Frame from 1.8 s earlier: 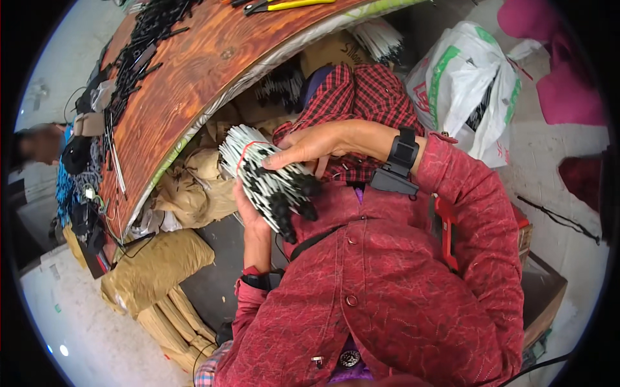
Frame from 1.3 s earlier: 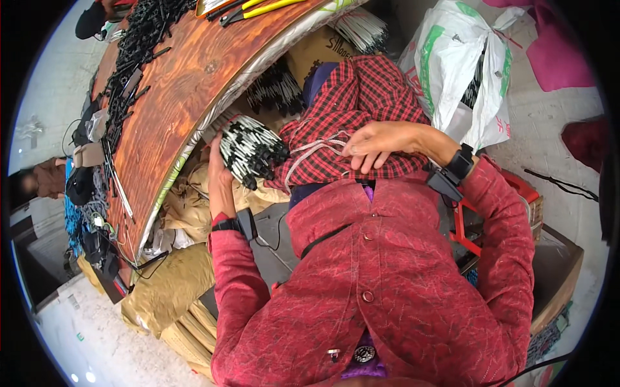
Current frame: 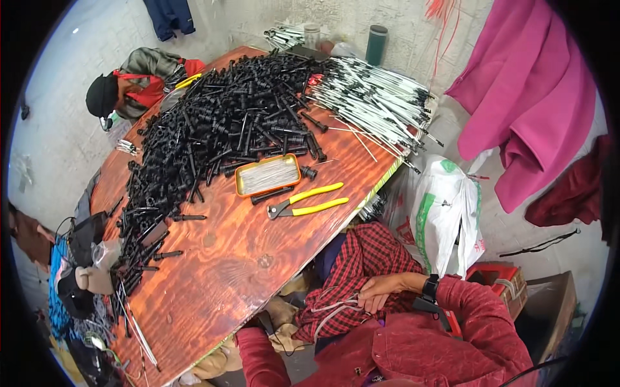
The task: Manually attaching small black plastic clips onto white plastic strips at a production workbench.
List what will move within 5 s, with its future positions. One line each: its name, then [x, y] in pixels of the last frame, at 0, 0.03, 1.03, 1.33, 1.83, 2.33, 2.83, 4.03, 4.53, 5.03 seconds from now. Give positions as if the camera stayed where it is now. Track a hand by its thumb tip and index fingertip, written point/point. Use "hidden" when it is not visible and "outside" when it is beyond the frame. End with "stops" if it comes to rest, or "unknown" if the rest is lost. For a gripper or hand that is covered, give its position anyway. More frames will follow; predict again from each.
loose bunch of white strips with black tips: hidden hidden hidden hidden hidden hidden hidden hidden [379, 189] [374, 238]
left hand: [252, 285]/[252, 284] [253, 283]/[253, 282] [278, 290]/[276, 286] [296, 306]/[289, 294] [334, 287]/[324, 270] [364, 268]/[355, 250] [363, 272]/[354, 254] [356, 266]/[348, 248] [355, 253]/[346, 235] [345, 227]/[339, 218]
right hand: [359, 295]/[361, 306] [358, 295]/[360, 306] [406, 143]/[404, 137] [405, 149]/[410, 139] [397, 145]/[401, 144] [416, 144]/[421, 149] [402, 151]/[408, 149] [390, 132]/[388, 133] [411, 186]/[410, 185] [418, 239]/[409, 233]

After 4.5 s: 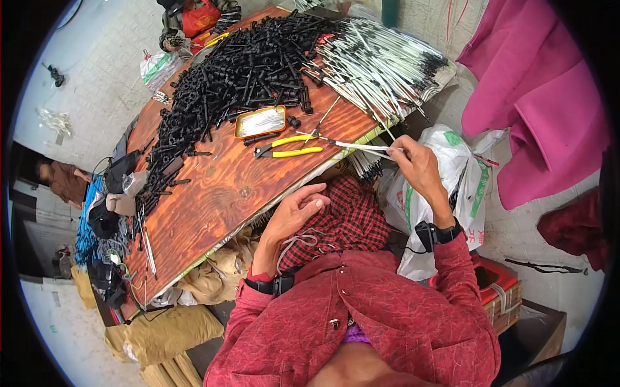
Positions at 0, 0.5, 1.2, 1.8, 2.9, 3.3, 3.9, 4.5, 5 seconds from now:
loose bunch of white strips with black tips: [360, 146] [345, 192] [308, 184] [299, 167] [294, 186] [292, 186] [292, 184] [310, 162] [301, 163]
left hand: [322, 201]/[323, 185] [318, 175]/[322, 168] [284, 164]/[294, 148] [256, 153]/[263, 142] [258, 160]/[266, 160] [260, 159]/[269, 160] [260, 158]/[269, 158] [276, 136]/[285, 134] [261, 142]/[270, 134]
right hand: [394, 149]/[395, 148] [387, 204]/[380, 195] [366, 213]/[358, 231] [350, 196]/[352, 199] [364, 104]/[368, 103] [358, 105]/[352, 114] [372, 125]/[372, 137] [356, 170]/[366, 180] [346, 198]/[359, 204]

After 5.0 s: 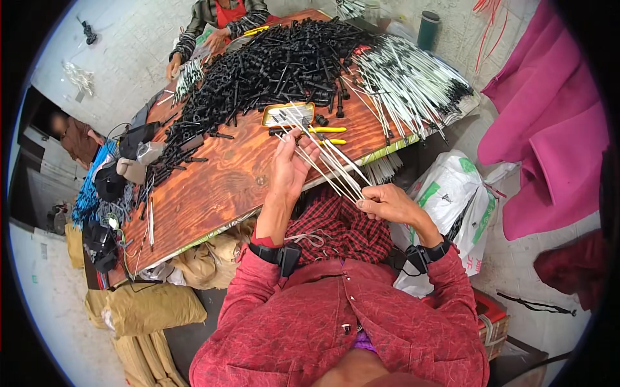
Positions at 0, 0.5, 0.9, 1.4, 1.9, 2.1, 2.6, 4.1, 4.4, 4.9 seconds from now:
loose bunch of white strips with black tips: [323, 163] [318, 171] [311, 190] [308, 190] [313, 191] [309, 193] [311, 197] [300, 166] [304, 179] [306, 184]
left hand: [287, 135]/[298, 130] [286, 139]/[301, 129] [287, 149]/[302, 146] [286, 153]/[295, 152] [290, 153]/[298, 154] [287, 156]/[296, 157] [293, 160]/[301, 161] [267, 138]/[268, 122] [284, 149]/[290, 135] [283, 152]/[290, 141]
right hand: [359, 204]/[370, 212] [356, 218]/[366, 227] [360, 180]/[354, 180] [398, 114]/[402, 122] [401, 117]/[401, 125] [397, 120]/[402, 124] [377, 124]/[384, 124] [341, 204]/[340, 206] [351, 205]/[357, 205] [409, 129]/[417, 126]

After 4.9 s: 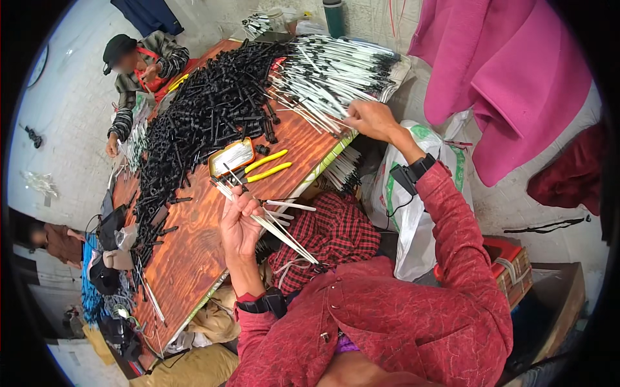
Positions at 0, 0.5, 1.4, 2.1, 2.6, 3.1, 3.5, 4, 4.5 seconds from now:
loose bunch of white strips with black tips: [267, 221] [269, 216] [268, 222] [273, 223] [270, 227] [270, 226] [261, 218] [260, 211] [251, 214]
left hand: [234, 200]/[236, 187] [238, 199]/[242, 188] [237, 202]/[241, 191] [246, 201]/[248, 191] [242, 203]/[245, 193] [241, 202]/[244, 193] [228, 195]/[230, 185] [220, 193]/[222, 183] [217, 193]/[221, 177]
right hand: [347, 123]/[354, 116] [344, 122]/[344, 111] [342, 128]/[340, 130] [364, 83]/[368, 86] [347, 94]/[355, 98] [337, 81]/[353, 90] [333, 110]/[342, 124] [321, 164]/[323, 177] [315, 191]/[332, 199]

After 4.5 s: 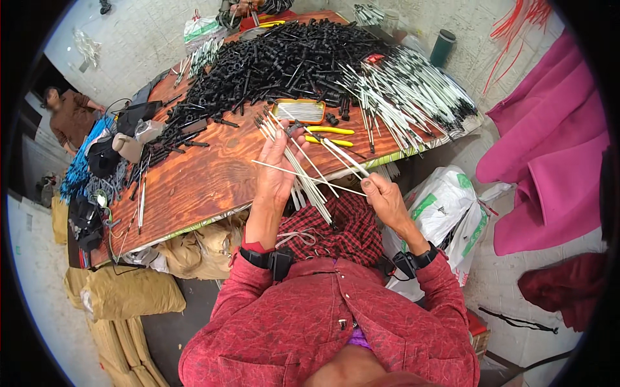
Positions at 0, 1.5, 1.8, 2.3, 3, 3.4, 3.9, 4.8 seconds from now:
loose bunch of white strips with black tips: [295, 168] [301, 177] [300, 174] [299, 156] [293, 159] [288, 155] [292, 162] [293, 164]
left hand: [278, 132]/[285, 121] [268, 137]/[280, 135] [270, 137]/[281, 135] [275, 121]/[287, 115] [263, 124]/[268, 118] [267, 126]/[272, 116] [277, 125]/[281, 120] [267, 126]/[278, 119]
right hand: [366, 179]/[371, 195] [418, 115]/[421, 118] [432, 108]/[429, 113] [386, 150]/[383, 157] [360, 180]/[360, 183] [357, 181]/[360, 183] [366, 188]/[368, 188] [355, 199]/[353, 208]

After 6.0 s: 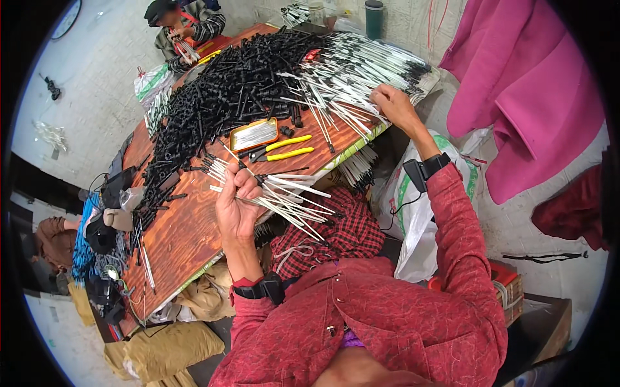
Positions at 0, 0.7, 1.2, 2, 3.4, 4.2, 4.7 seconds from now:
loose bunch of white strips with black tips: [268, 195] [275, 197] [276, 196] [279, 186] [258, 192] [271, 197] [269, 197]
left hand: [224, 172]/[232, 166] [233, 171]/[243, 164] [234, 171]/[244, 165] [239, 164]/[248, 158] [242, 177]/[257, 171] [245, 170]/[252, 164] [242, 173]/[249, 169]
right hand: [373, 97]/[373, 101] [396, 105]/[400, 103] [399, 85]/[397, 90] [341, 174]/[335, 179] [332, 211]/[334, 185] [373, 107]/[377, 106] [371, 111]/[373, 110]

